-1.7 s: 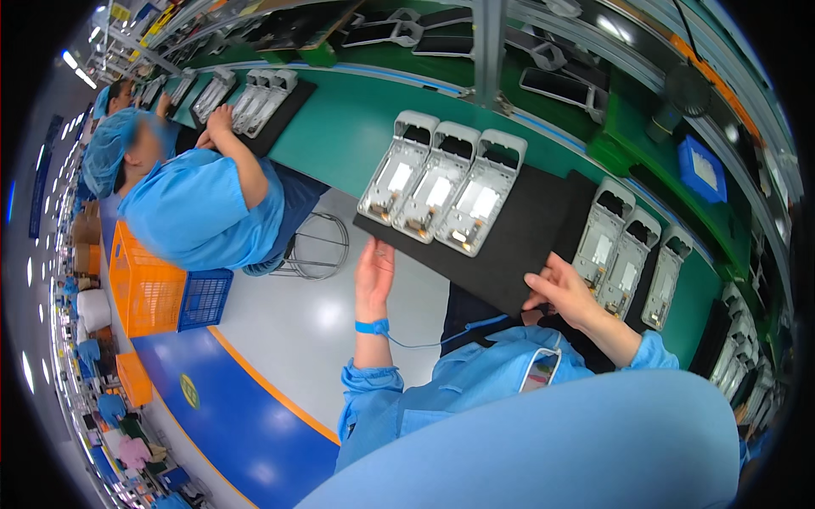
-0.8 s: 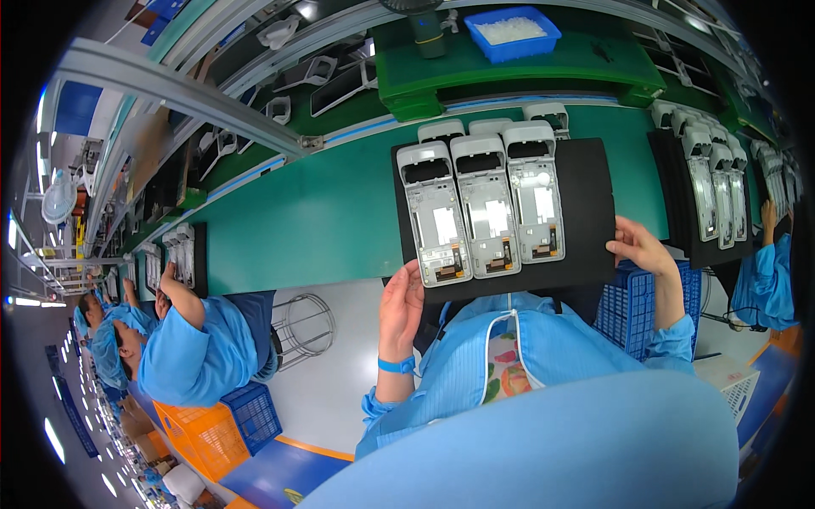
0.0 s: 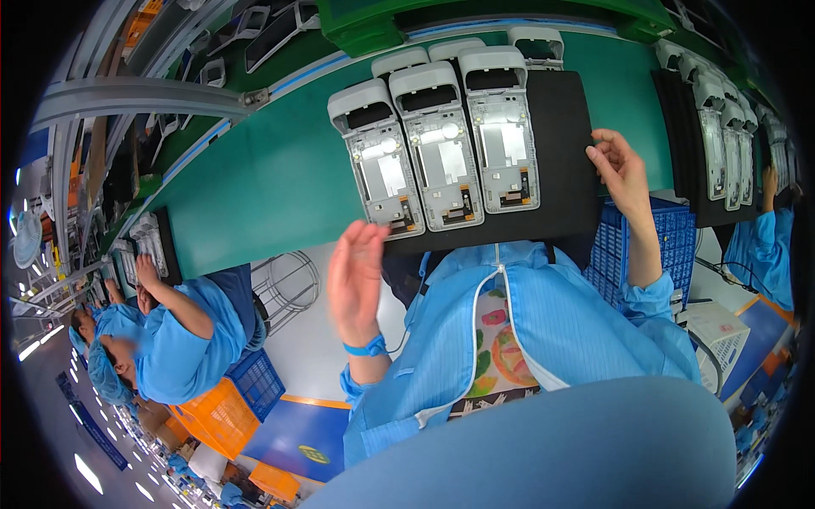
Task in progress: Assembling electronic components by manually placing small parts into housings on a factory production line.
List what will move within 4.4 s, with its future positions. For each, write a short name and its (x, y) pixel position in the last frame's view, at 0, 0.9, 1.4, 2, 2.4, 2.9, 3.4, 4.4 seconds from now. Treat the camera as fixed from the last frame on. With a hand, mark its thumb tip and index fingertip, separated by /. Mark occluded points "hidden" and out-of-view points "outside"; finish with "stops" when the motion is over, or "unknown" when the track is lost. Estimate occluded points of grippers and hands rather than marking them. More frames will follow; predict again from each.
handful of tiny clear plastic parts: hidden (492, 185) (474, 193) (450, 206) (442, 199) (448, 194) (442, 202) (410, 206)
left hand: (340, 242)/(364, 222) (459, 151)/(520, 148) (449, 165)/(501, 155) (461, 223)/(477, 163) (438, 205)/(471, 153) (414, 174)/(470, 152) (419, 184)/(465, 159) (379, 185)/(429, 159)
right hand: (588, 151)/(591, 135) (538, 195)/(528, 178) (515, 177)/(510, 163) (503, 111)/(496, 103) (508, 119)/(497, 105) (484, 198)/(468, 186) (468, 187)/(457, 174) (452, 142)/(430, 131)

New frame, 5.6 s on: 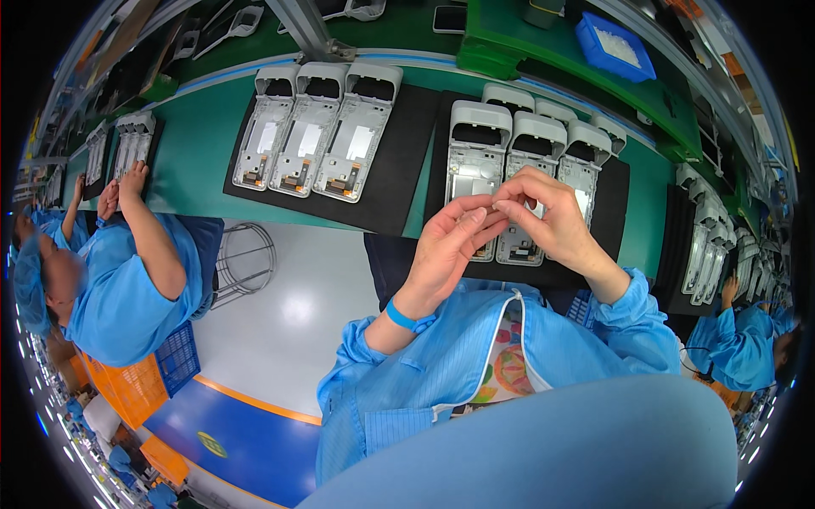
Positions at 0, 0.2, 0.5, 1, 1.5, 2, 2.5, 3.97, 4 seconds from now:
black foam tray with three white housings: (332, 144) (332, 144) (332, 144) (332, 144) (332, 144) (332, 144) (338, 143) (518, 211) (522, 211)
left hand: (479, 210)/(495, 196) (481, 210)/(492, 200) (464, 210)/(477, 202) (412, 194)/(424, 171) (403, 198)/(421, 176) (231, 235)/(235, 216) (220, 145)/(225, 131) (370, 226)/(379, 205) (375, 224)/(384, 204)
right hand: (505, 209)/(504, 202) (500, 207)/(500, 200) (495, 214)/(494, 203) (482, 167)/(471, 152) (483, 174)/(467, 157) (409, 204)/(424, 158) (413, 188)/(430, 167) (596, 268)/(592, 226) (600, 267)/(596, 225)

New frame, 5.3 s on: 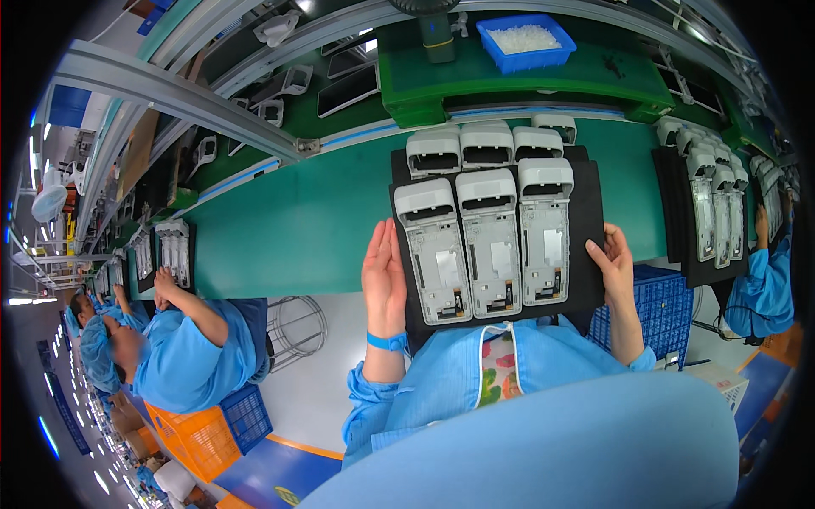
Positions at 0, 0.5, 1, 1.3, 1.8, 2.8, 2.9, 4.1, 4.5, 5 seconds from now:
black foam tray with three white housings: (497, 248) (497, 220) stops
handful of tiny clear plastic parts: hidden hidden (465, 260) (502, 253) (528, 257) (504, 266) (501, 264) (487, 249) (468, 257) (445, 267)
left hand: (385, 239)/(383, 224) (372, 222)/(371, 204) (445, 240)/(479, 221) (467, 217)/(528, 217) (492, 220)/(552, 222) (507, 251)/(530, 230) (507, 253)/(527, 230) (460, 229)/(504, 203) (458, 235)/(495, 205) (435, 263)/(455, 221)
right hand: (589, 243)/(594, 225) (587, 216)/(591, 201) (498, 293)/(495, 261) (554, 258)/(560, 250) (545, 259)/(543, 244) (539, 192)/(536, 182) (542, 193)/(535, 183) (500, 245)/(502, 237) (496, 246)/(496, 239) (488, 196)/(484, 190)

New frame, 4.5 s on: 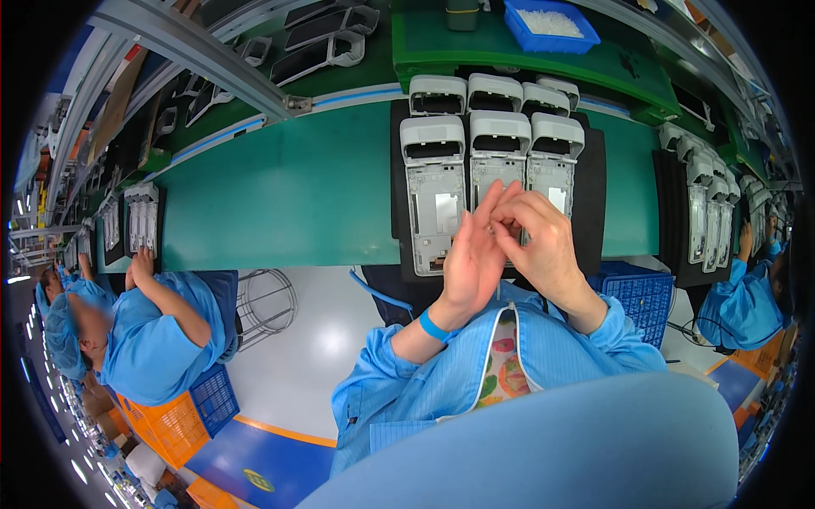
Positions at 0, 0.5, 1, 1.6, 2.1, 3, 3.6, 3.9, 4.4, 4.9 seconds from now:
handful of tiny clear plastic parts: (472, 234) (446, 243) (428, 241) (426, 234) (428, 231) (387, 241) (388, 238) (394, 229) (442, 221) (494, 213)
left hand: (464, 209)/(502, 182) (438, 238)/(460, 195) (403, 223)/(443, 193) (386, 214)/(439, 186) (371, 210)/(440, 181) (368, 229)/(386, 196) (372, 225)/(392, 199) (371, 223)/(391, 199) (464, 232)/(478, 212) (544, 220)/(549, 202)
right hand: (502, 225)/(504, 217) (495, 173)/(493, 166) (501, 176)/(493, 164) (500, 176)/(492, 164) (467, 220)/(463, 210) (442, 182)/(437, 177) (441, 192)/(433, 181) (450, 199)/(434, 182) (631, 90)/(635, 79) (615, 64)/(619, 56)

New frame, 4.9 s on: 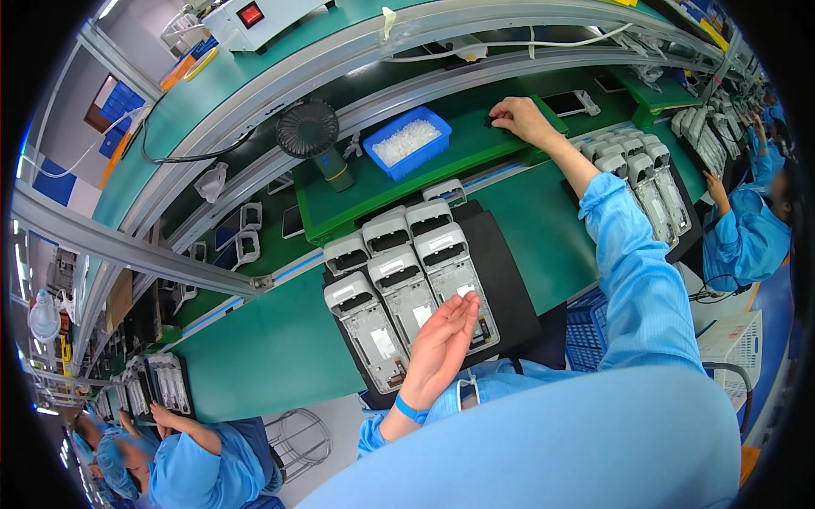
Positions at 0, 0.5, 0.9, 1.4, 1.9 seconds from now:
handful of tiny clear plastic parts: (420, 329) (458, 306) (462, 299) hidden hidden
handful of tiny black parts: (492, 122) (497, 111) (466, 255) (448, 365) (454, 380)
left hand: (462, 317)/(462, 300) (436, 288)/(466, 275) (423, 281)/(469, 260) (419, 314)/(478, 290) (422, 324)/(496, 309)
right hand: (492, 125)/(492, 114) (499, 113)/(497, 108) (476, 253)/(469, 245) (468, 359)/(452, 355) (476, 370)/(462, 369)

